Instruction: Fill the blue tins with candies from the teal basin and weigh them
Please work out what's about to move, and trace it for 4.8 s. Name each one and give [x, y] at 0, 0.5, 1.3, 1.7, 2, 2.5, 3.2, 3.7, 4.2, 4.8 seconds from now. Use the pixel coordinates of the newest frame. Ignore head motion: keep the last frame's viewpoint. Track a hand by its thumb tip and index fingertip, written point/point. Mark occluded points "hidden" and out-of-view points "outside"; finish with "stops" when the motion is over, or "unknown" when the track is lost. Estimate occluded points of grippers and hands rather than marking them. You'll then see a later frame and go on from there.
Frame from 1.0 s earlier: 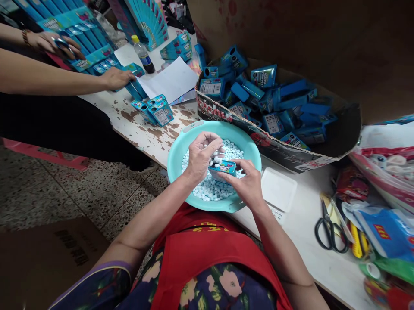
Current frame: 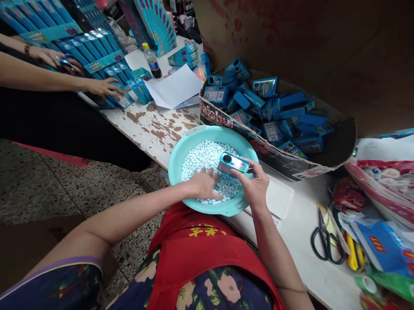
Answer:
blue candy tin: [234, 164] [233, 170] [221, 175] [224, 172] [225, 172] [226, 175] [235, 174] [290, 195] [264, 179] [224, 171]
left hand: [224, 196]/[218, 177] [214, 171]/[213, 168] [222, 142]/[216, 144] [223, 140]/[219, 142] [227, 140]/[224, 144] [230, 139]/[225, 145] [215, 144]/[208, 148] [219, 178]/[222, 166] [218, 159]/[214, 161] [218, 134]/[208, 148]
right hand: [234, 168]/[242, 159] [231, 175]/[239, 165] [217, 178]/[225, 170] [220, 176]/[228, 167] [220, 176]/[228, 167] [221, 179]/[229, 168] [234, 180]/[242, 168] [286, 203]/[299, 190] [263, 187]/[274, 174] [221, 176]/[228, 165]

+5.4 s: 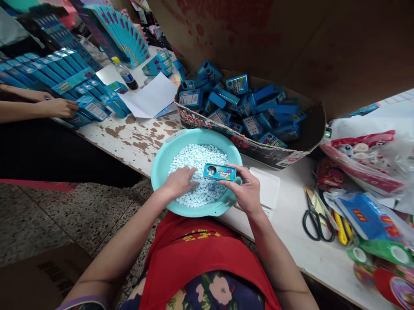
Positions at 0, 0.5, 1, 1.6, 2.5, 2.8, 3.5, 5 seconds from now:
blue candy tin: [219, 173] [271, 185] [270, 186] [270, 186] [228, 166] [229, 168] [273, 183] [264, 179]
left hand: [198, 182]/[197, 172] [204, 192]/[200, 188] [205, 193]/[201, 188] [202, 186]/[203, 182] [204, 155]/[211, 156] [207, 157]/[213, 157] [201, 166]/[203, 162] [209, 164]/[217, 167]
right hand: [220, 179]/[226, 166] [272, 190]/[282, 181] [319, 207]/[316, 203] [273, 198]/[286, 186] [235, 173]/[226, 165] [236, 174]/[229, 166] [271, 189]/[280, 185] [262, 185]/[271, 174]

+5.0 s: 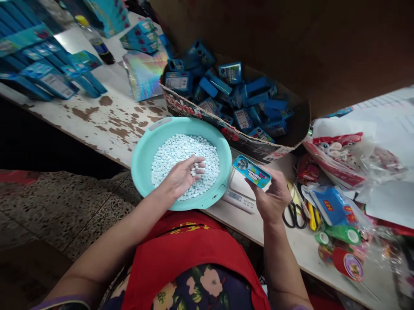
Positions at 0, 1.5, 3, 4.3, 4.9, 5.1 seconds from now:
blue candy tin: [252, 173] [189, 133] [124, 113] stops
left hand: [196, 155]/[205, 159] [177, 138]/[179, 134] [189, 190]/[191, 186] [181, 130]/[179, 139] [186, 133]/[188, 140] [176, 138]/[180, 143]
right hand: [249, 178]/[259, 168] [216, 130]/[222, 111] unknown

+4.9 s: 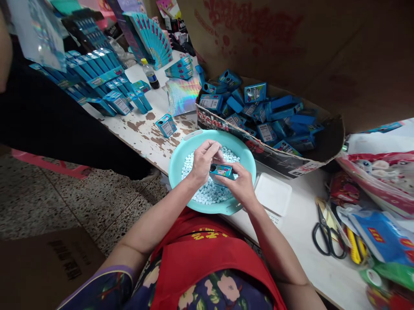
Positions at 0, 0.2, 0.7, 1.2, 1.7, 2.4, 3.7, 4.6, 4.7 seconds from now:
blue candy tin: [221, 171] [227, 169] [234, 164] [222, 174] [222, 173] [225, 174] [234, 169] [223, 172] [222, 171]
left hand: [221, 144]/[221, 149] [210, 147]/[212, 151] [218, 196]/[219, 185] [214, 146]/[211, 146] [217, 139]/[213, 147] [223, 140]/[219, 148] [220, 199]/[221, 187] [212, 139]/[209, 151] [215, 140]/[212, 151]
right hand: [216, 176]/[219, 166] [224, 174]/[229, 163] [231, 167]/[237, 159] [218, 177]/[223, 167] [217, 176]/[221, 166] [219, 176]/[224, 167] [231, 175]/[237, 162] [220, 176]/[224, 166] [218, 176]/[223, 165]

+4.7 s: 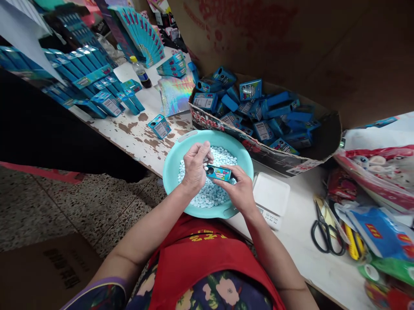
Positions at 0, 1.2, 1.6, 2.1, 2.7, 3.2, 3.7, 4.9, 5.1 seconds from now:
blue candy tin: [219, 173] [285, 192] stops
left hand: [209, 142]/[207, 154] [205, 183]/[205, 173] [206, 186]/[205, 175] [204, 187]/[203, 176] [204, 198]/[204, 198] [207, 170]/[208, 174] [215, 177]/[209, 178] [286, 182]/[293, 185] [291, 176]/[296, 179]
right hand: [214, 179]/[219, 167] [284, 197]/[296, 186] [339, 220]/[342, 218] [325, 217]/[330, 215] [307, 207]/[311, 204] [307, 208]/[312, 205] [312, 213]/[315, 211] [315, 226]/[316, 221] [316, 226]/[317, 222]

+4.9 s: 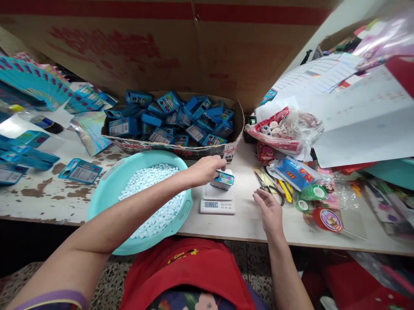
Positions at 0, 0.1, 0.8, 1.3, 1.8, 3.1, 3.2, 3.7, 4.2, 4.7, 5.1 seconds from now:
blue candy tin: [223, 180] [223, 180] [197, 160] [58, 201] [57, 188] stops
blue candy tin: hidden hidden hidden hidden hidden [174, 183] [175, 182] [159, 191] [152, 195] [154, 193] [155, 189]
left hand: [215, 172]/[223, 172] [215, 166]/[221, 166] [185, 165]/[184, 166] [48, 202]/[52, 205] [99, 186]/[104, 177] [178, 184]/[183, 180] [174, 202]/[179, 195] [140, 191]/[142, 189] [123, 171]/[128, 175] [134, 166]/[136, 176] [130, 163]/[137, 174]

